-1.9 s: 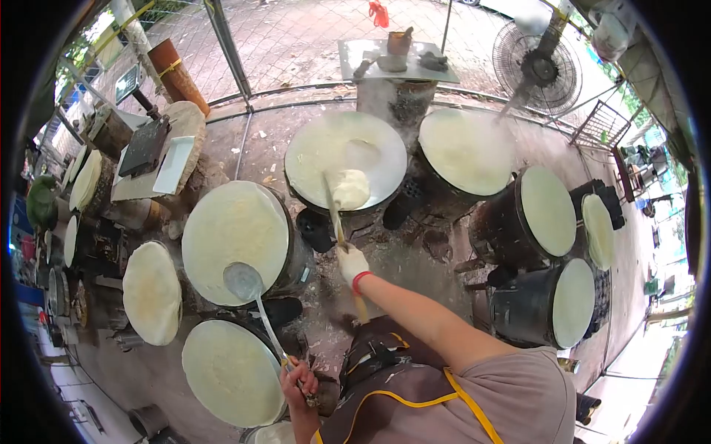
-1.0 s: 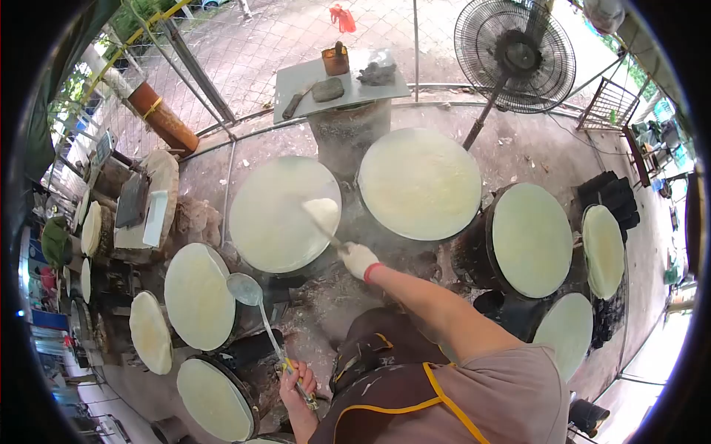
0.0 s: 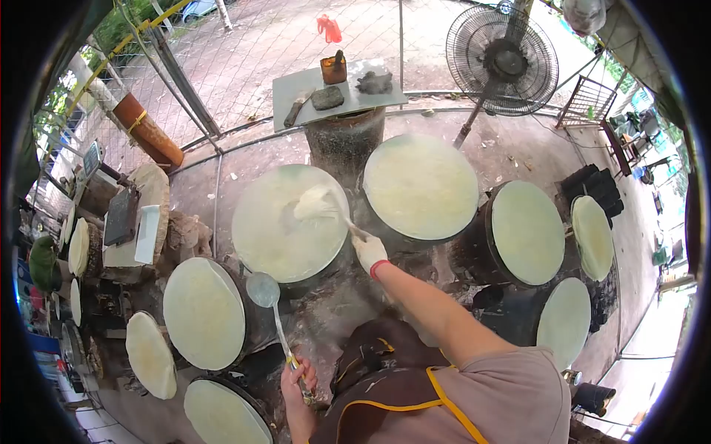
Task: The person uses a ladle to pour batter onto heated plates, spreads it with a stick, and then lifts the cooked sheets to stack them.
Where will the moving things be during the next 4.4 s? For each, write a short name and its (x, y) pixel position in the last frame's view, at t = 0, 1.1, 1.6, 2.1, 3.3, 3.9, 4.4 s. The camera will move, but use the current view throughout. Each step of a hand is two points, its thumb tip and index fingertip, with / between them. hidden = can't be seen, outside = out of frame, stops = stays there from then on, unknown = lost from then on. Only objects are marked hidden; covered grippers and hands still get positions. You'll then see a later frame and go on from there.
long-handled metal ladle: (280, 331) (293, 301) (277, 277) (286, 353) outside outside outside
flat wooden spreading stick: (354, 229) (330, 232) (334, 244) (352, 222) (184, 400) (199, 266) (172, 289)
thin round cooked sheet: (226, 414) (226, 414) (226, 414) (226, 414) (227, 422) (147, 359) (147, 359)
thin round cooked sheet: (203, 313) (203, 313) (203, 313) (203, 313) (203, 313) (206, 314) (192, 328)
left hand: (300, 367)/(299, 358) (315, 323)/(312, 325) (297, 306)/(300, 309) (310, 372)/(316, 378) outside outside outside
right hand: (354, 237)/(354, 230) (346, 234)/(341, 232) (350, 252)/(346, 247) (353, 231)/(350, 226) (201, 413)/(203, 408) (206, 279)/(213, 270) (184, 307)/(188, 299)

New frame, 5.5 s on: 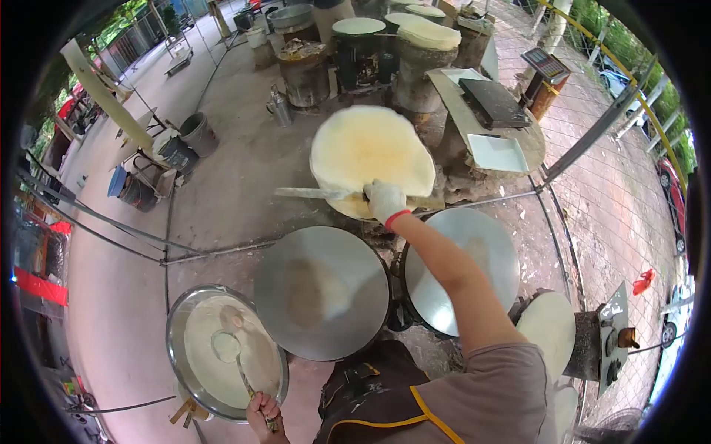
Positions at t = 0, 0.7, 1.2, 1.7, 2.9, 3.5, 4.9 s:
long-handled metal ladle: (243, 377) (218, 398) (227, 380) (106, 378) (466, 385) (499, 297) (447, 243)
flat wooden spreading stick: (350, 196) (286, 319) (244, 372) (137, 379) (474, 349) (513, 329) (486, 282)
thin round cooked sheet: (371, 153) (374, 168) stops
left hand: (257, 394)/(258, 401) (232, 412)/(236, 414) (244, 402)/(245, 402) (124, 398)/(123, 396) (449, 397)/(440, 406) (478, 325)/(478, 314) (398, 269)/(418, 250)
right hand: (373, 196)/(372, 194) (294, 331)/(294, 312) (249, 378)/(257, 381) (136, 378)/(142, 380) (475, 378)/(476, 359) (501, 346)/(504, 338) (485, 300)/(484, 297)

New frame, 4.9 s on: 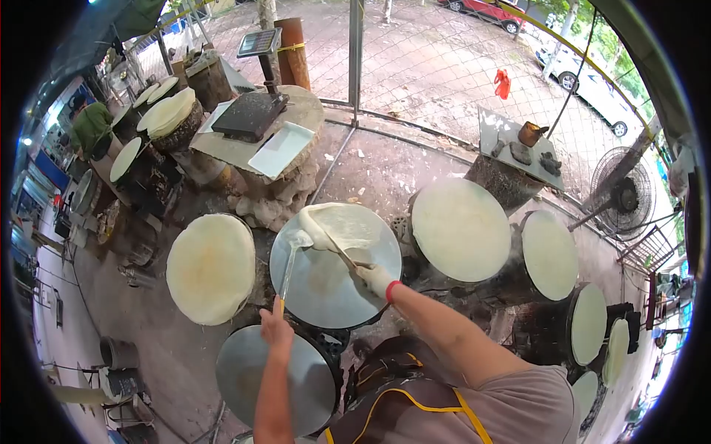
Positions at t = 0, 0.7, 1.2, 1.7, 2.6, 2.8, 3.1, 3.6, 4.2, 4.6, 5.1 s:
long-handled metal ladle: (289, 270) (274, 307) (276, 333) (292, 344) (351, 345) (349, 348) (323, 351) (272, 438) outside outside (388, 408)
flat wooden spreading stick: (347, 259) (339, 265) (359, 244) (335, 260) (378, 275) (396, 272) (400, 318) (335, 358) (374, 328) (396, 311) (413, 327)
left hand: (281, 324)/(276, 299) (293, 353)/(280, 340) (308, 358)/(303, 352) (333, 365)/(326, 363) (391, 382)/(373, 379) (385, 386)/(366, 382) (355, 395)/(342, 387) outside outside outside (414, 432)/(415, 421)
right hand: (360, 271)/(361, 267) (353, 270)/(349, 269) (362, 250)/(358, 250) (354, 256)/(354, 261) (393, 268)/(389, 271) (402, 279)/(396, 277) (403, 336)/(396, 332) (340, 365)/(343, 358) (371, 342)/(372, 337) (405, 330)/(404, 326) (431, 328)/(424, 320)

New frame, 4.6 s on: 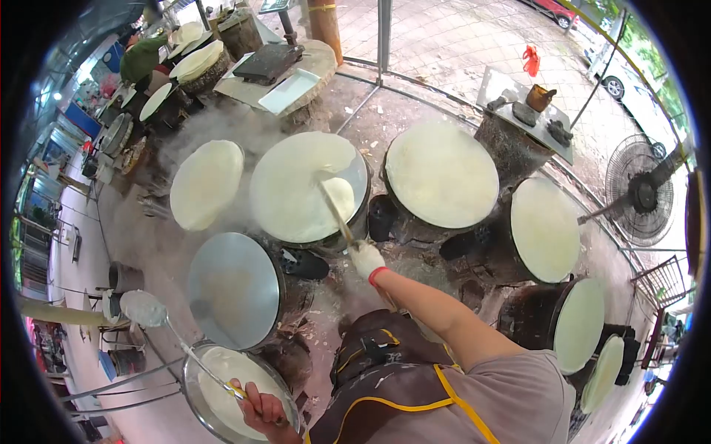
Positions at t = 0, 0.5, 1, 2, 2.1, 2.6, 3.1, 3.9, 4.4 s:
long-handled metal ladle: (191, 352) (281, 304) (279, 296) (316, 287) (305, 277) (303, 226) (272, 275) (213, 279) (192, 293)
flat wooden spreading stick: (347, 233) (359, 253) (350, 211) (347, 182) (344, 188) (350, 230) (343, 231) (263, 280) (239, 279)
left hand: (243, 393)/(240, 380) (301, 345)/(306, 333) (299, 337)/(299, 326) (331, 313)/(331, 312) (324, 305)/(324, 307) (320, 249)/(321, 252) (288, 302)/(290, 303) (227, 309)/(219, 303) (208, 326)/(198, 317)
right hand: (351, 254)/(355, 252) (377, 258)/(375, 250) (362, 217)/(361, 208) (351, 190)/(350, 189) (352, 193)/(351, 193) (362, 234)/(357, 233) (354, 240)/(347, 233) (272, 294)/(274, 283) (246, 291)/(253, 286)

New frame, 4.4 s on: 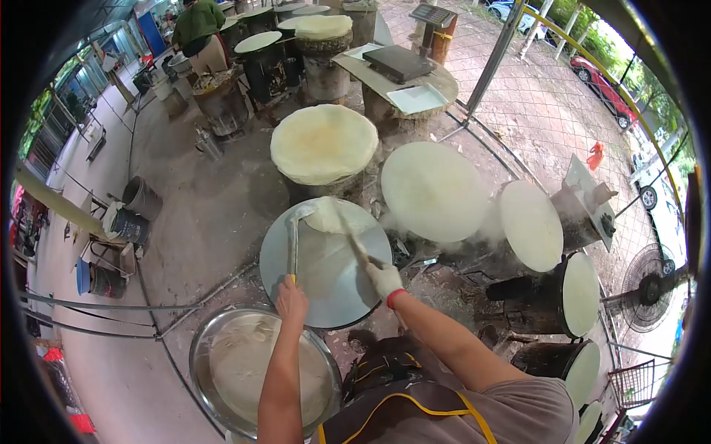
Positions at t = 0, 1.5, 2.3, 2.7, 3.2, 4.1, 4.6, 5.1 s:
long-handled metal ladle: (293, 246) (274, 329) (293, 362) (336, 340) (342, 347) outside (319, 434) (376, 390)
flat wooden spreading stick: (360, 251) (327, 246) (322, 264) (354, 252) (379, 286) (353, 336) (383, 317) (397, 295)
left hand: (298, 290)/(288, 276) (291, 373)/(277, 358) (340, 385)/(330, 381) (381, 377)/(365, 374) (372, 389)/(359, 382) outside outside/(350, 443) (405, 414)/(401, 407)
right hand: (369, 266)/(369, 264) (342, 254)/(340, 252) (347, 257)/(345, 261) (362, 253)/(358, 255) (395, 286)/(391, 287) (353, 352)/(353, 346) (392, 336)/(391, 332) (414, 308)/(412, 303)

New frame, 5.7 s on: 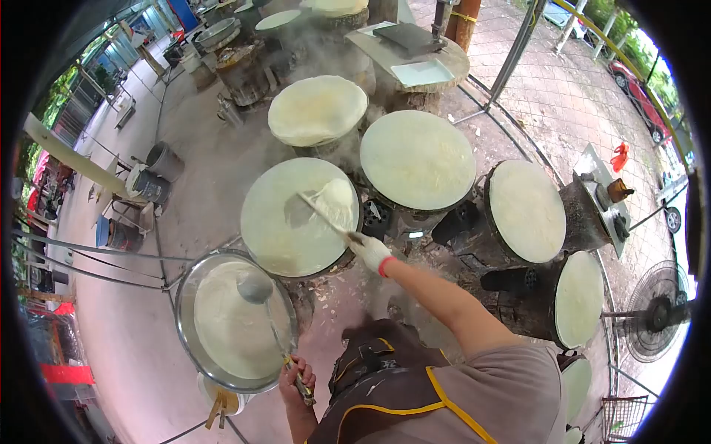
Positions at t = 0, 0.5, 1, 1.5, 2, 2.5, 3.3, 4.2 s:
long-handled metal ladle: (274, 331) (273, 320) (301, 322) (288, 297) (256, 288) (350, 320) (549, 414) (540, 434)
flat wooden spreading stick: (339, 230) (341, 239) (338, 199) (337, 240) (333, 249) (446, 321) (536, 440) outside
thin round cooked sheet: (575, 388) (575, 388) (575, 388) (575, 388) (575, 388) (575, 388) (560, 399) outside
left hand: (293, 365)/(293, 358) (286, 356)/(289, 349) (313, 350)/(317, 347) (307, 314)/(306, 319) (270, 323)/(270, 328) (348, 360)/(347, 361) (533, 426)/(532, 428) (531, 435)/(529, 436)
right hand: (352, 239)/(353, 231) (348, 246)/(349, 239) (344, 214)/(346, 211) (357, 246)/(354, 244) (337, 274)/(335, 266) (444, 351)/(446, 341) (543, 437)/(537, 438) outside

